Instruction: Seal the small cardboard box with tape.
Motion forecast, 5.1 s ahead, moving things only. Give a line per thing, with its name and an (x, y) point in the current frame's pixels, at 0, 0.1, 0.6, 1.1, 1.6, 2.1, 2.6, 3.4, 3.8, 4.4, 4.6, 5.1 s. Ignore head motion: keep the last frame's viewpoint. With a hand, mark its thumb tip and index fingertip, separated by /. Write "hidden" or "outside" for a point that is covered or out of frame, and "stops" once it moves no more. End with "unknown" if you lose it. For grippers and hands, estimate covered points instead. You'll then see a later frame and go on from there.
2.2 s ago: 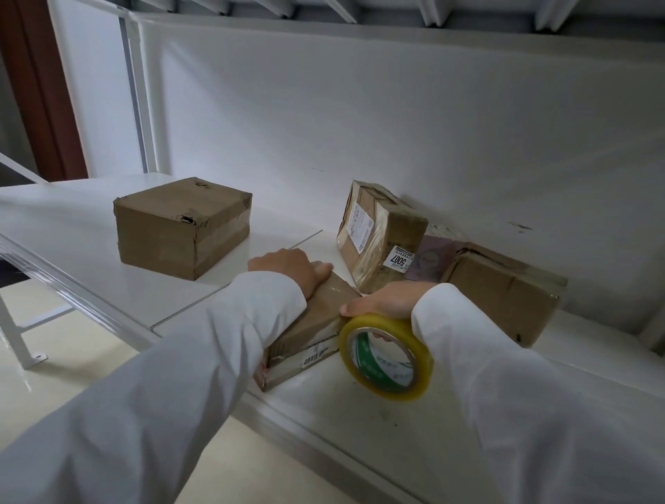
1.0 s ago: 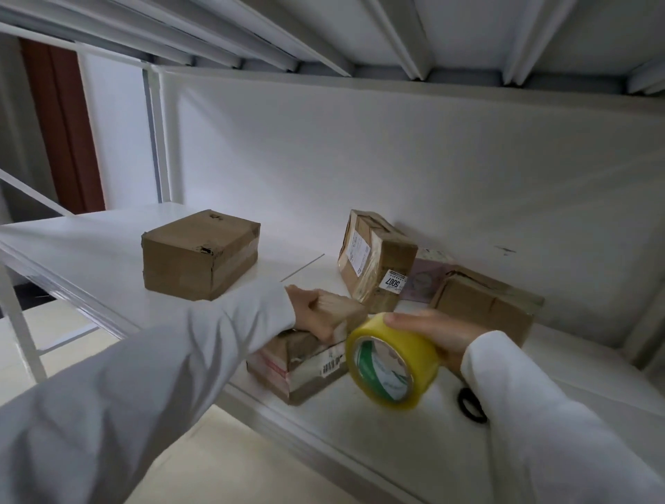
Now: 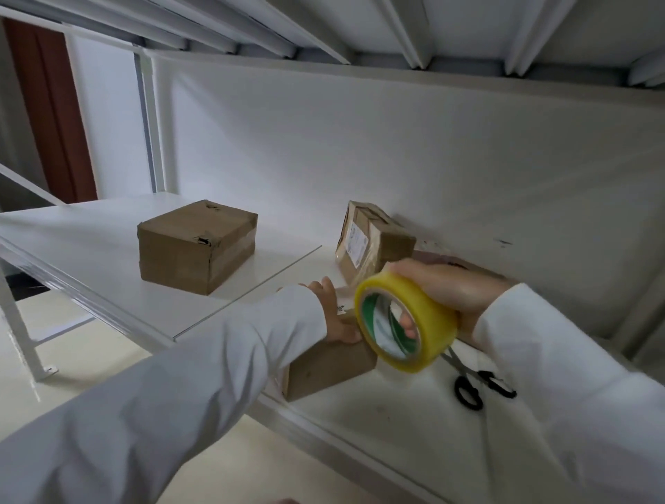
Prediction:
small cardboard box with red-printed tape: (324, 353) (322, 352) (317, 345) (321, 328) (314, 305) (305, 302) (304, 310) (323, 344) (322, 332) (323, 332) (319, 333) (331, 334)
yellowish roll of packing tape: (404, 322) (406, 336) (398, 329) (386, 367) (372, 301) (366, 334) (359, 336) (367, 273) (399, 336) (392, 358) (397, 351) (378, 289)
left hand: (359, 333)/(325, 273) (359, 335)/(329, 279) (352, 317)/(327, 286) (341, 302)/(317, 278) (338, 282)/(329, 250) (322, 318)/(319, 247) (320, 310)/(319, 268) (359, 328)/(333, 280) (364, 323)/(338, 271) (355, 318)/(346, 274) (349, 310)/(341, 276) (352, 346)/(332, 272)
right hand: (382, 267)/(387, 314) (389, 280)/(393, 316) (388, 279)/(386, 307) (380, 317)/(380, 338) (354, 261)/(355, 280) (331, 279)/(345, 305) (338, 297)/(342, 321) (351, 228)/(347, 253) (369, 291)/(375, 308) (373, 317)/(385, 335) (364, 306)/(376, 329) (365, 241)/(359, 272)

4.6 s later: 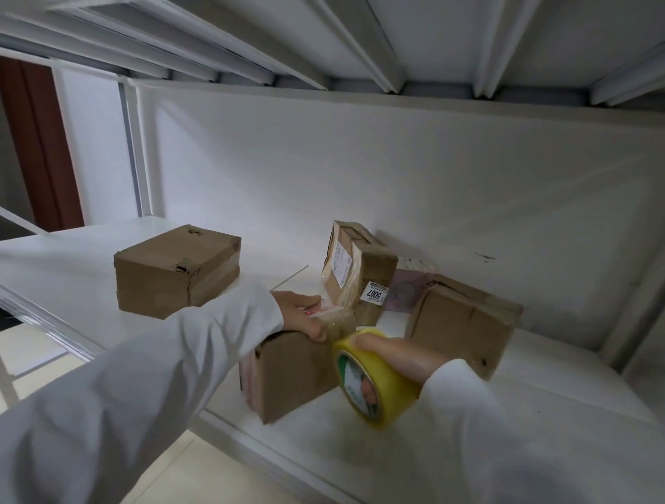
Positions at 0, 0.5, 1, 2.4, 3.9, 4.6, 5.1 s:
small cardboard box with red-printed tape: (296, 362) (308, 361) (300, 359) (295, 354) (299, 347) (308, 368) (310, 367)
yellowish roll of packing tape: (374, 378) (352, 313) (353, 322) (374, 316) (355, 377) (380, 354) (377, 352)
left hand: (324, 337)/(320, 300) (330, 374)/(311, 296) (315, 365)/(297, 294) (332, 336)/(337, 328) (347, 323)/(310, 300) (345, 304)/(339, 276) (343, 299)/(353, 312)
right hand: (337, 333)/(355, 354) (338, 266)/(334, 296) (328, 274)/(345, 292) (368, 293)/(361, 302) (327, 332)/(345, 343) (381, 309)/(383, 328) unknown

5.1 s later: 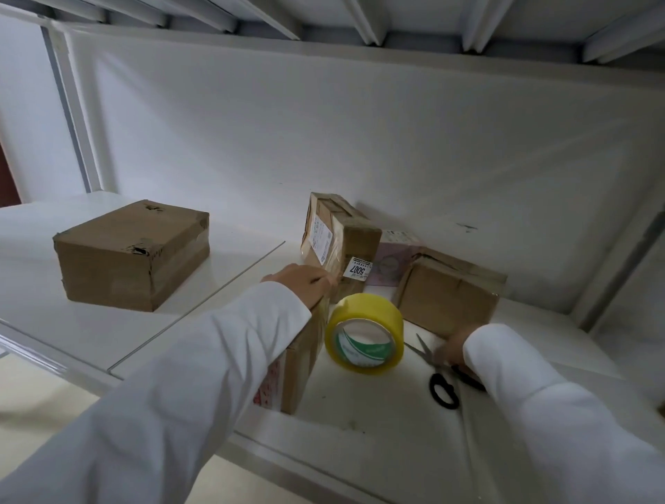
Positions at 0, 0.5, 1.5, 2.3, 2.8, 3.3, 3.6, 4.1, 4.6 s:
small cardboard box with red-printed tape: (296, 351) (296, 350) (293, 365) stops
black-handled scissors: (443, 372) (445, 373) (372, 253) (405, 386) (368, 370) (344, 358) (343, 357) (338, 356) (343, 375)
left hand: (329, 278)/(338, 290) (328, 276)/(335, 285) (328, 279)/(323, 289) (345, 293)/(356, 307) (343, 299)/(353, 309) (345, 298)/(350, 311) (343, 295)/(356, 307) (339, 291)/(356, 306) (340, 290)/(355, 309)

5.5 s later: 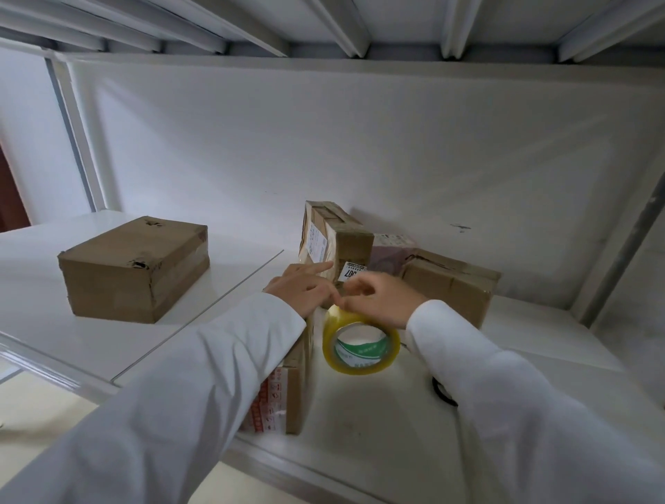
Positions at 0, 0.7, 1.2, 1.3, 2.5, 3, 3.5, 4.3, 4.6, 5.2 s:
small cardboard box with red-printed tape: (289, 369) (288, 372) (286, 373) (286, 373) (295, 346) (299, 351) (282, 311) (286, 321) (286, 321) (289, 328)
yellowish roll of packing tape: (361, 339) (362, 341) (363, 340) (364, 340) (382, 348) (388, 350) (397, 320) (407, 329) (401, 310) (395, 334)
left hand: (337, 288)/(346, 310) (318, 286)/(312, 273) (324, 305)/(308, 303) (320, 302)/(307, 304) (277, 264)/(255, 274) (301, 284)/(269, 289) (249, 291)/(244, 336) (384, 272)/(375, 291) (371, 237)/(369, 257) (302, 259)/(297, 269)
right hand: (334, 299)/(336, 289) (321, 311)/(319, 305) (325, 311)/(321, 305) (328, 311)/(323, 308) (365, 300)/(367, 300) (374, 299)/(378, 300) (385, 268)/(385, 274) (391, 276)/(381, 279) (388, 269)/(388, 275) (343, 255)/(370, 283)

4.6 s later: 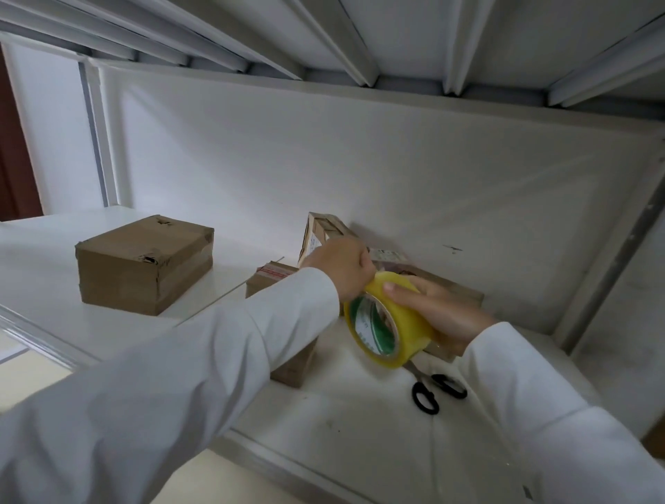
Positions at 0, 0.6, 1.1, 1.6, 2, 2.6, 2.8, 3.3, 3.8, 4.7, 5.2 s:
small cardboard box with red-printed tape: (283, 322) (282, 328) (279, 324) (280, 333) (281, 331) (284, 329) (287, 331) (285, 332) (273, 324) (254, 330) (259, 334)
yellowish roll of packing tape: (387, 320) (380, 343) (363, 339) (359, 352) (347, 360) (343, 366) (341, 369) (336, 374) (327, 303) (253, 266) (243, 266)
left hand: (364, 252)/(360, 269) (300, 266)/(295, 275) (281, 273)/(275, 283) (331, 287)/(327, 280) (335, 304)/(322, 286) (338, 303)/(308, 259) (334, 304)/(313, 260) (332, 318)/(311, 261) (284, 276)/(275, 252) (231, 280)/(226, 289) (223, 289)/(224, 293)
right hand: (376, 281)/(377, 287) (337, 265)/(361, 294) (310, 277)/(339, 302) (322, 288)/(341, 309) (312, 286)/(331, 320) (327, 304)/(333, 327) (328, 307)/(330, 330) (323, 321)/(323, 335) (334, 266)/(327, 288) (253, 246)/(260, 252) (236, 239)/(245, 251)

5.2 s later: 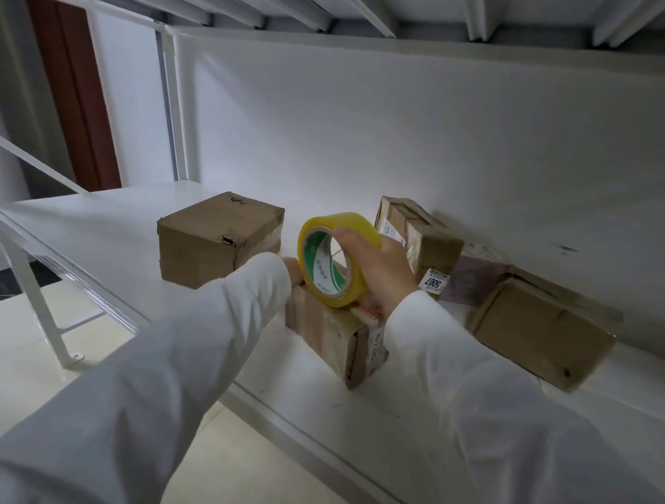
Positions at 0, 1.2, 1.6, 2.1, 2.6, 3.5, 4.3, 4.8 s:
small cardboard box with red-printed tape: (336, 330) (343, 331) (338, 321) (346, 328) (363, 302) (336, 292) (337, 294) (346, 300)
yellowish roll of packing tape: (339, 260) (418, 364) (409, 369) (451, 313) (381, 240) (390, 346) (385, 346) (381, 347)
left hand: (300, 278)/(298, 281) (363, 305)/(359, 266) (328, 272)/(310, 257) (322, 280)/(319, 295) (383, 334)/(336, 248) (355, 308)/(299, 245) (358, 207)/(356, 209) (351, 252)/(361, 257)
right hand: (334, 227)/(341, 241) (370, 325)/(395, 300) (371, 338)/(396, 325) (451, 249)/(421, 282) (401, 176)/(362, 215) (358, 295)/(357, 323) (366, 288)/(372, 302) (361, 292)/(364, 308)

